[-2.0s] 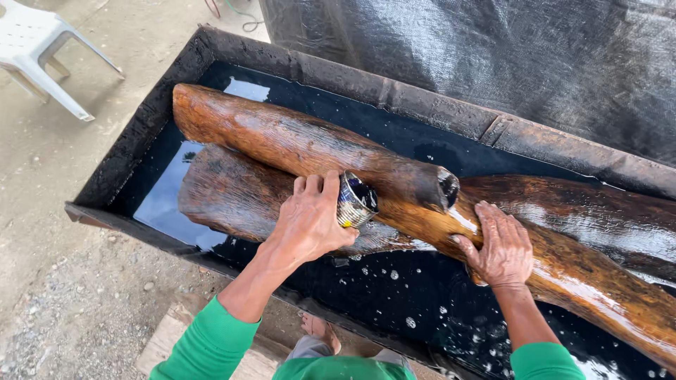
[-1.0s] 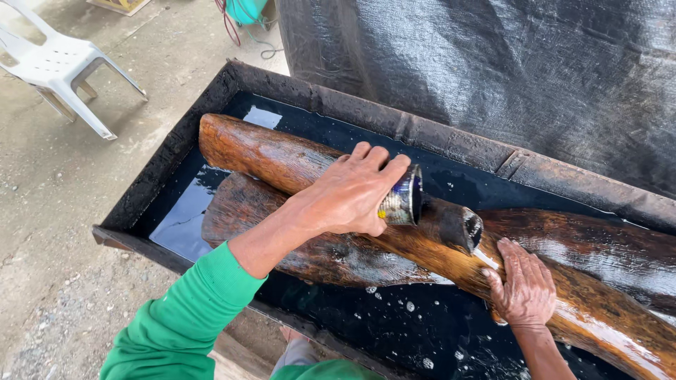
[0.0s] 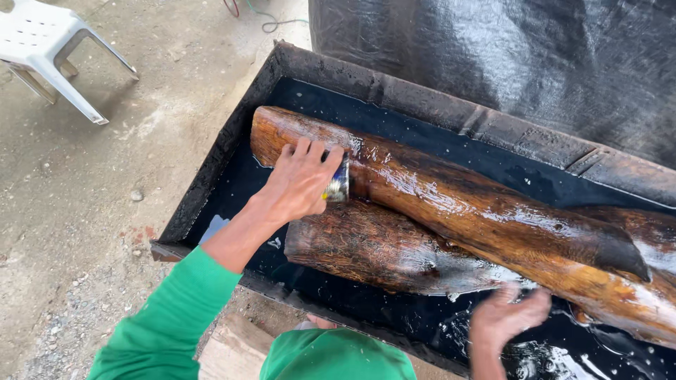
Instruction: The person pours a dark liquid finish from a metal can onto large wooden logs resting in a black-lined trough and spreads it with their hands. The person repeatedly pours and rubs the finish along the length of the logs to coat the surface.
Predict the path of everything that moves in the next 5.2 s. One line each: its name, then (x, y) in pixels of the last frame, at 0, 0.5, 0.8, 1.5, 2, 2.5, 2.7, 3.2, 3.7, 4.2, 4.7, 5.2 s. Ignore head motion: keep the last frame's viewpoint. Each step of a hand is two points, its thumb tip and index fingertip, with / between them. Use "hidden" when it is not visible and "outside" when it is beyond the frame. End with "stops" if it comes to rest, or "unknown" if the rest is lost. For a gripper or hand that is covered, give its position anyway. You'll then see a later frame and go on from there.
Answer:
metal tin can: (336, 179) (344, 223) (286, 197) (257, 213) (256, 212) (266, 215) (272, 220) (280, 232) (275, 228) (286, 218) (303, 203) (292, 198)
left hand: (316, 204)/(337, 147) (329, 223)/(353, 194) (268, 219)/(281, 169) (257, 231)/(257, 187) (262, 233)/(247, 189) (261, 247)/(246, 188) (271, 251)/(253, 193) (277, 258)/(257, 204) (279, 260)/(264, 206) (285, 246)/(278, 196) (306, 230)/(289, 181) (304, 231)/(259, 190)
right hand: (512, 269)/(547, 277) (360, 264)/(401, 225) (355, 267)/(384, 219) (353, 258)/(379, 214) (352, 258)/(380, 213) (352, 257)/(380, 213) (352, 258)/(381, 214) (350, 258)/(378, 213) (346, 257)/(375, 212) (347, 255)/(374, 212) (348, 252)/(374, 209) (353, 248)/(374, 208)

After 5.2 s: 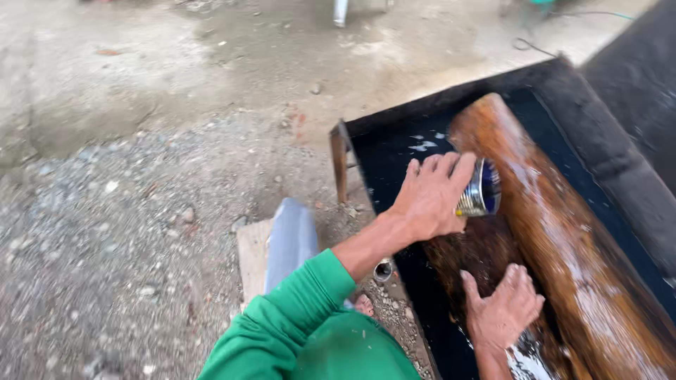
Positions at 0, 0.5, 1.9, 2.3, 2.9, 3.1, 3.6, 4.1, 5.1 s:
metal tin can: (477, 188) (205, 180) hidden hidden (545, 20) (579, 37) (507, 115) (433, 179) (411, 160)
left hand: (456, 219)/(460, 158) (226, 177)/(185, 165) unknown
right hand: (462, 271)/(516, 261) (466, 273)/(515, 267) (444, 111)/(458, 133) (427, 127)/(445, 147) (404, 166)/(409, 184) (405, 163)/(408, 183) (416, 146)/(411, 167) (422, 151)/(410, 163) (433, 149)/(404, 165)

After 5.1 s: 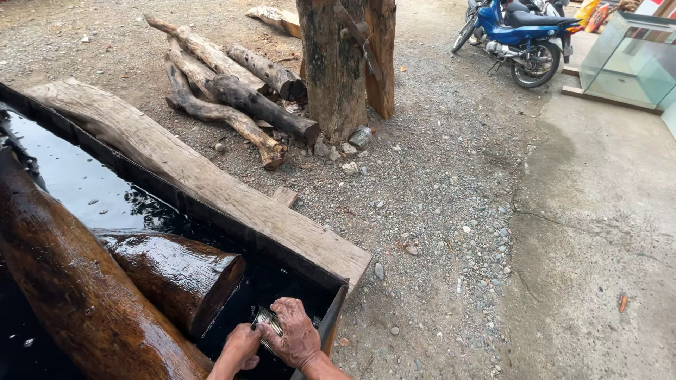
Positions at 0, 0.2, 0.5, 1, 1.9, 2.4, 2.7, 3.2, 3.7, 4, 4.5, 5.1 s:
metal tin can: (267, 324) (269, 327) (251, 322) outside outside outside outside outside outside outside outside outside
left hand: (269, 317)/(266, 332) (272, 317)/(263, 315) (263, 336)/(250, 340) outside outside outside outside outside outside outside outside outside/(169, 346)
right hand: (251, 321)/(269, 300) (253, 320)/(271, 299) (258, 318)/(272, 298) (231, 333)/(241, 311) outside/(162, 354) outside/(172, 355) outside/(160, 357) outside/(167, 347) outside/(165, 352) outside outside outside

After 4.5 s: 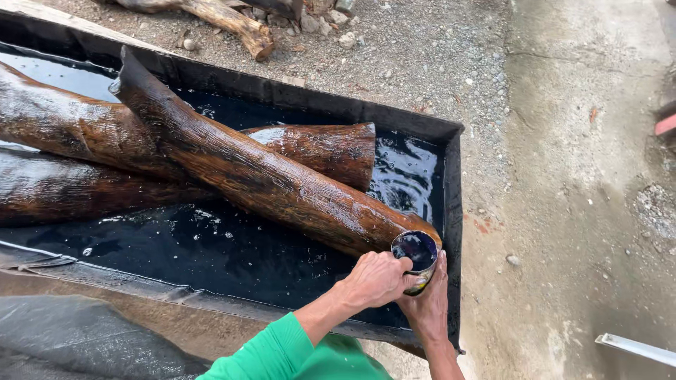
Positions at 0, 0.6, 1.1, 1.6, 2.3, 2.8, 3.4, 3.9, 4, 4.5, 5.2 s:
metal tin can: (414, 261) (410, 266) (405, 255) (432, 261) (432, 264) (417, 246) (415, 232) (390, 249) (377, 252) (309, 267) (291, 270)
left hand: (418, 279)/(401, 274) (381, 240)/(386, 196) (369, 245)/(381, 196) (370, 248)/(380, 197) (372, 247)/(381, 197) (367, 242)/(380, 195) (368, 243)/(381, 195) (376, 231)/(374, 214) (372, 254)/(367, 239) (297, 269)/(280, 271) (288, 252)/(291, 259)
right hand: (389, 287)/(442, 250) (394, 297)/(430, 244) (393, 287)/(427, 232) (414, 292)/(457, 243) (424, 295)/(459, 241) (420, 278)/(436, 217) (430, 260)/(418, 203) (378, 281)/(414, 219) (364, 283)/(401, 224) (347, 283)/(385, 244) (369, 263)/(399, 211)

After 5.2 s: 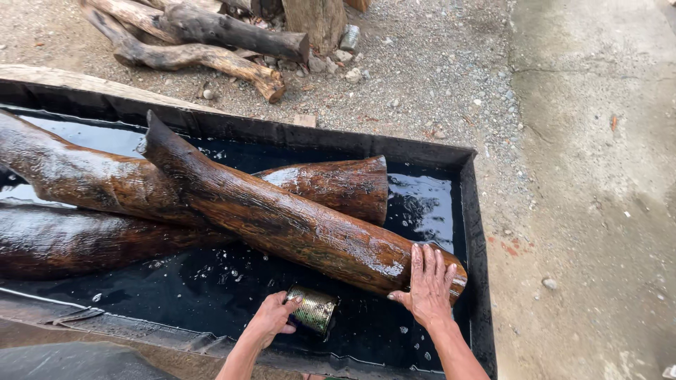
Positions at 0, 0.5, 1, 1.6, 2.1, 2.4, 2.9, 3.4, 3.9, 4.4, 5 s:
metal tin can: (312, 309) (292, 305) hidden hidden (301, 261) (278, 273) (237, 239) (247, 234) (254, 222) (256, 220) (254, 228)
left hand: (307, 291)/(311, 298) (295, 292)/(286, 292) (307, 306)/(300, 300) (458, 277)/(451, 274) (362, 252)/(355, 251) (274, 294)/(262, 294) (236, 256)/(225, 253) (248, 245)/(236, 241) (261, 242)/(254, 236) (266, 242)/(258, 218) (270, 243)/(232, 205)
right hand: (390, 297)/(416, 242) (389, 296)/(415, 240) (387, 297)/(421, 238) (412, 272)/(441, 228) (368, 275)/(417, 226) (316, 255)/(342, 202) (265, 236)/(279, 183) (267, 238)/(282, 185) (276, 235)/(283, 185) (279, 226)/(282, 184) (277, 228)/(284, 185)

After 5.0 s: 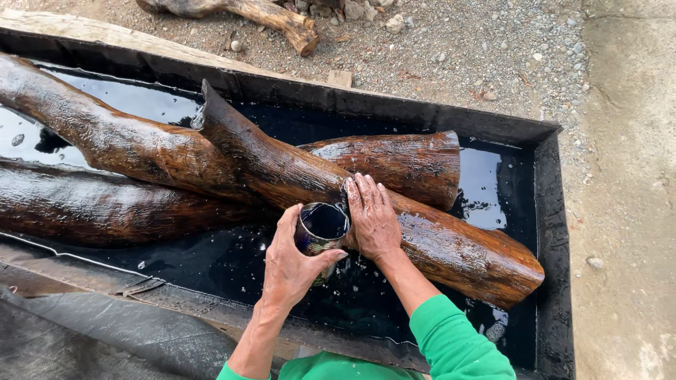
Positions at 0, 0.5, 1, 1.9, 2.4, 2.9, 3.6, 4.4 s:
left hand: (342, 255)/(295, 204) (346, 253)/(296, 203) (338, 259)/(294, 202) (336, 257)/(294, 199) (334, 257)/(290, 197) (334, 257)/(297, 194) (336, 261)/(306, 193) (336, 261)/(312, 193)
right hand: (340, 226)/(352, 176) (337, 229)/(352, 178) (342, 216)/(350, 171) (335, 229)/(349, 174) (338, 229)/(345, 175) (328, 231)/(358, 173) (337, 228)/(361, 173) (366, 244)/(402, 189)

